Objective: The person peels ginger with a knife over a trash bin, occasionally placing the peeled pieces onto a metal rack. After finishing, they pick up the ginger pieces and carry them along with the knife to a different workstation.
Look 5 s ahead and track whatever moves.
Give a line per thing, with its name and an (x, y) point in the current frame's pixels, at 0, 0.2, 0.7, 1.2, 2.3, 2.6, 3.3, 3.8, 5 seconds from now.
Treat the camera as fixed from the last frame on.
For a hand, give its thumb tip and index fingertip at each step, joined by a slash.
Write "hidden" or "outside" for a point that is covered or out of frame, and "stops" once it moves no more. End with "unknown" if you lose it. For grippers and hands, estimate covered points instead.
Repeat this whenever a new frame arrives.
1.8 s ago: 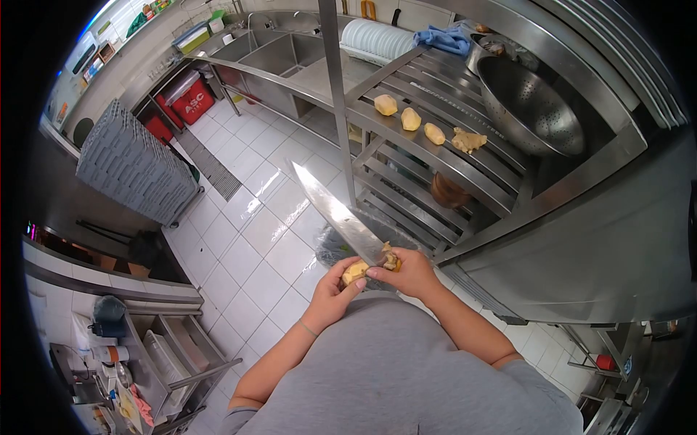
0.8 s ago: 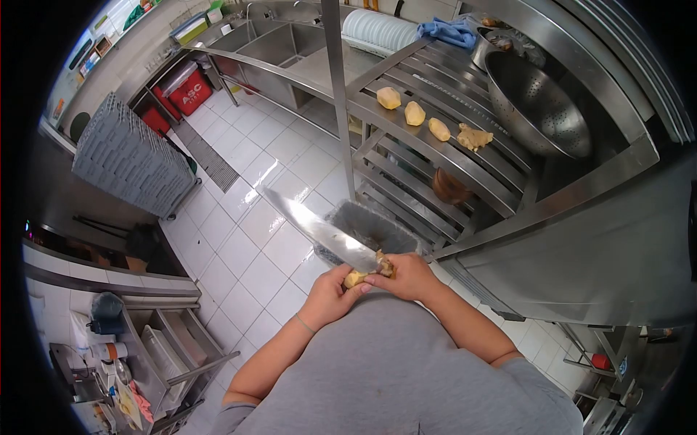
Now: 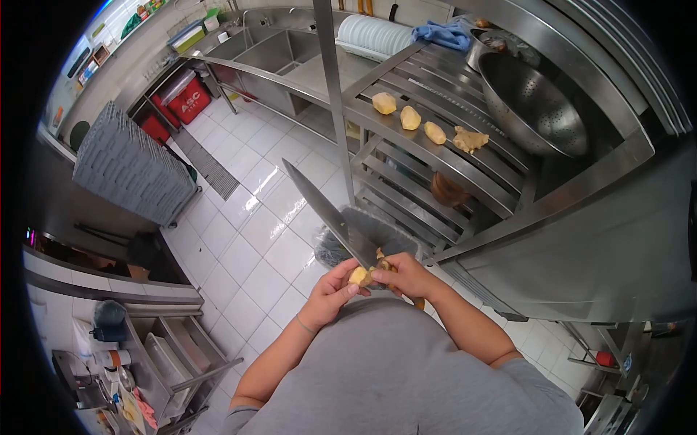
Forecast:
large knife with yellow handle: (344, 229) (341, 237) (337, 242) (332, 252) (348, 228) (343, 235) (335, 245) (343, 233) (358, 224)
left hand: (356, 285)/(365, 258) (357, 296)/(364, 267) (359, 301)/(366, 264) (361, 296)/(362, 267) (344, 285)/(349, 262) (348, 292)/(349, 267) (361, 301)/(361, 263) (359, 293)/(352, 264) (336, 265)/(349, 257)
right hand: (370, 271)/(377, 279) (369, 279)/(381, 286) (368, 287)/(375, 286) (365, 291)/(379, 278) (366, 277)/(373, 267) (365, 282)/(373, 272) (365, 293)/(375, 282) (365, 284)/(372, 274) (386, 244)/(395, 247)

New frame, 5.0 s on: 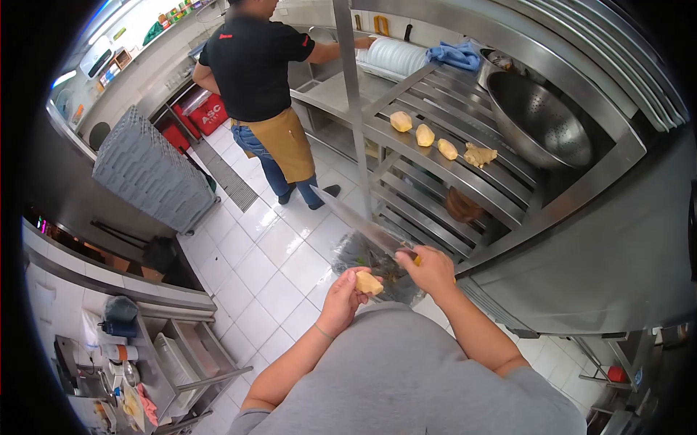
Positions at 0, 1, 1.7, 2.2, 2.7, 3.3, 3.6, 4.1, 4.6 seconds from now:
large knife with yellow handle: (376, 234) (372, 231) (359, 243) (359, 242) (359, 250) (358, 252) (360, 234) (354, 245) (353, 250)
left hand: (354, 270)/(366, 264) (372, 281)/(372, 263) (375, 285)/(370, 269) (375, 283)/(368, 264) (378, 292)/(374, 276) (376, 290)/(375, 273) (365, 283)/(377, 264) (366, 293)/(372, 277) (370, 293)/(375, 278)
right hand: (401, 253)/(410, 256) (384, 273)/(397, 271) (380, 279)/(401, 278) (381, 274)/(404, 273) (381, 286)/(398, 281) (379, 285)/(395, 280) (382, 279)/(392, 281) (379, 287)/(392, 286) (378, 291)/(391, 286)

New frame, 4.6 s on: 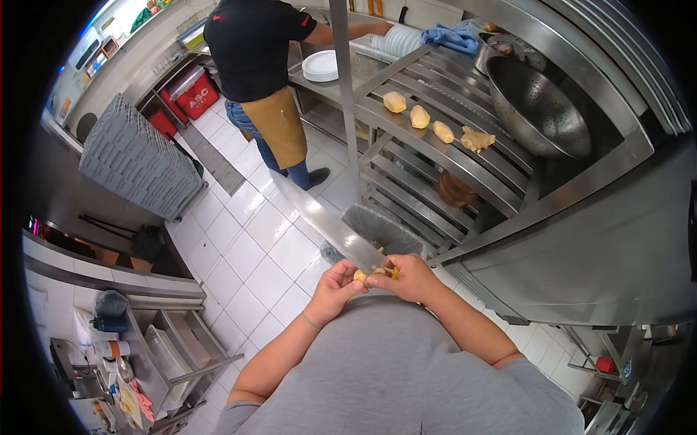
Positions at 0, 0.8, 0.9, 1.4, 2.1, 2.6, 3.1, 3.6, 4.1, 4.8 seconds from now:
large knife with yellow handle: (343, 236) (360, 215) (357, 216) (350, 227) (347, 231) (340, 243) (340, 230) (334, 246) (332, 240) (369, 206)
peeled ginger piece: (360, 277) (366, 265) (363, 266) (360, 270) (358, 268) (359, 277) (362, 274) (361, 280) (359, 279) (354, 263)
left hand: (361, 282)/(366, 265) (369, 277)/(371, 252) (366, 277)/(367, 251) (365, 278)/(369, 257) (369, 272)/(366, 258) (369, 281)/(364, 279) (356, 282)/(367, 261) (361, 287)/(365, 266) (362, 283)/(364, 257) (342, 269)/(354, 240)
right hand: (369, 279)/(382, 274) (378, 265)/(389, 262) (376, 267)/(390, 262) (373, 272)/(387, 265) (372, 268)/(399, 264) (371, 274)/(394, 269) (370, 275)/(379, 270) (367, 285)/(387, 275) (369, 280)/(373, 276) (384, 247)/(403, 250)

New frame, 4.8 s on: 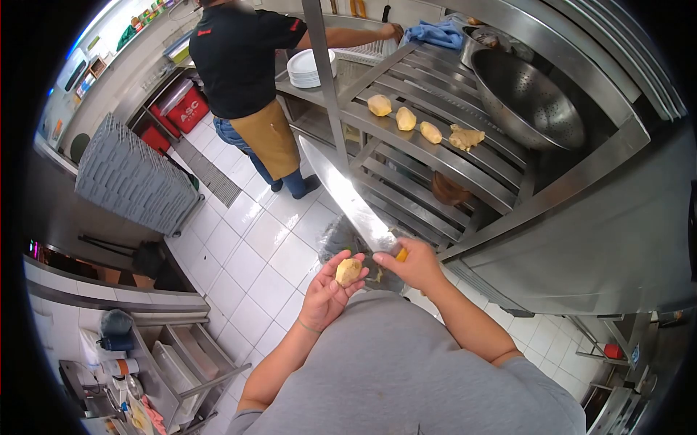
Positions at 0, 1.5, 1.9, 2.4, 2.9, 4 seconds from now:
large knife with yellow handle: (360, 213) (333, 249) (324, 260) (319, 267) (345, 228) (386, 248)
peeled ginger piece: (348, 272) (355, 289) (355, 294) (352, 286) (348, 277) (322, 220)
left hand: (337, 280)/(347, 248) (346, 297)/(360, 269) (352, 304)/(359, 275) (358, 299)/(359, 266) (336, 283)/(350, 253) (357, 224)/(345, 196)
right hand: (378, 254)/(397, 254) (366, 288)/(385, 282) (364, 296)/(387, 282) (363, 298)/(376, 281) (370, 277)/(381, 268) (407, 260)/(413, 268)

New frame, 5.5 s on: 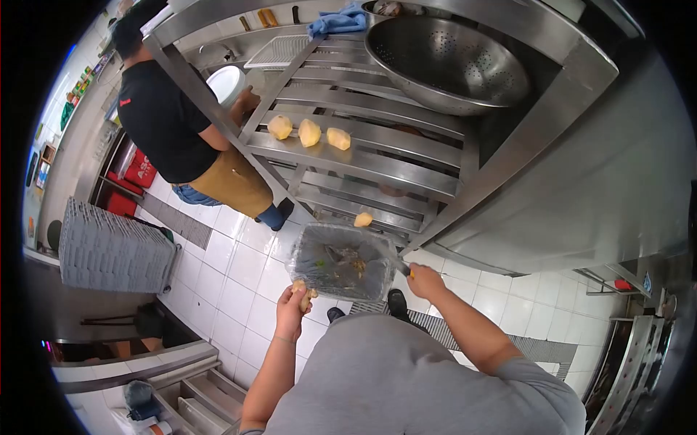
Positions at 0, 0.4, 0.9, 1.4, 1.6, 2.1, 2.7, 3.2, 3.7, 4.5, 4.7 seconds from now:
large knife with yellow handle: (394, 261) (397, 254) (385, 294) (346, 268) (344, 268) (342, 267) (342, 267) (350, 267) (367, 279) (487, 276) (480, 275)
peeled ginger piece: (363, 220) (363, 220) (363, 220) (363, 220) (363, 220) (363, 220) (363, 220) (321, 248) (293, 248) (381, 128) (407, 141)
knobby unpeeled ginger piece: (304, 295) (305, 311) (325, 332) (338, 350) (337, 355) (333, 359) (333, 359) (334, 353) (301, 292) (356, 102) (397, 118)
left hand: (302, 284)/(305, 282) (302, 301)/(304, 301) (326, 325)/(323, 326) (346, 347)/(339, 346) (344, 351)/(337, 350) (340, 355)/(333, 354) (341, 355)/(333, 353) (341, 349)/(333, 346) (306, 290)/(304, 286) (385, 133)/(374, 110) (399, 156)/(400, 134)
right hand: (409, 277)/(411, 270) (415, 270)/(418, 265) (398, 308)/(395, 296) (362, 274)/(361, 269) (358, 272)/(355, 269) (350, 274)/(351, 274) (349, 274)/(349, 274) (361, 269)/(362, 268) (408, 301)/(399, 283) (502, 350)/(513, 332) (501, 346)/(513, 328)

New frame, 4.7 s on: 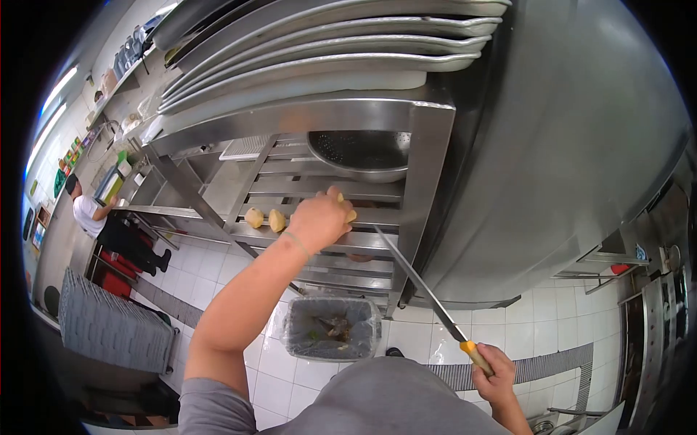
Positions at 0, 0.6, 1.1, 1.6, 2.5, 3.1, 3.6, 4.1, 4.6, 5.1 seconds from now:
large knife with yellow handle: (438, 308) (373, 301) (328, 353) (336, 355) (324, 345) (307, 304) (289, 334) (289, 344) (292, 337) (298, 329)
knobby unpeeled ginger piece: (339, 197) (279, 310) (295, 354) (305, 353) (308, 355) (296, 351) (312, 366) (318, 371) (315, 366) (309, 361)
left hand: (346, 227)/(344, 209) (265, 308)/(275, 291) (281, 353)/(295, 350) (296, 352)/(305, 353) (297, 352)/(308, 351) (302, 354)/(296, 340) (314, 365)/(303, 354) (322, 370)/(312, 362) (325, 369)/(315, 358) (321, 364)/(306, 346)
right hand: (477, 363)/(481, 344) (408, 351)/(407, 332) (366, 360)/(369, 350) (370, 365)/(377, 357) (338, 351)/(346, 350) (333, 334)/(335, 333) (319, 367)/(334, 356) (323, 373)/(336, 361) (322, 366)/(340, 353) (325, 357)/(347, 345)

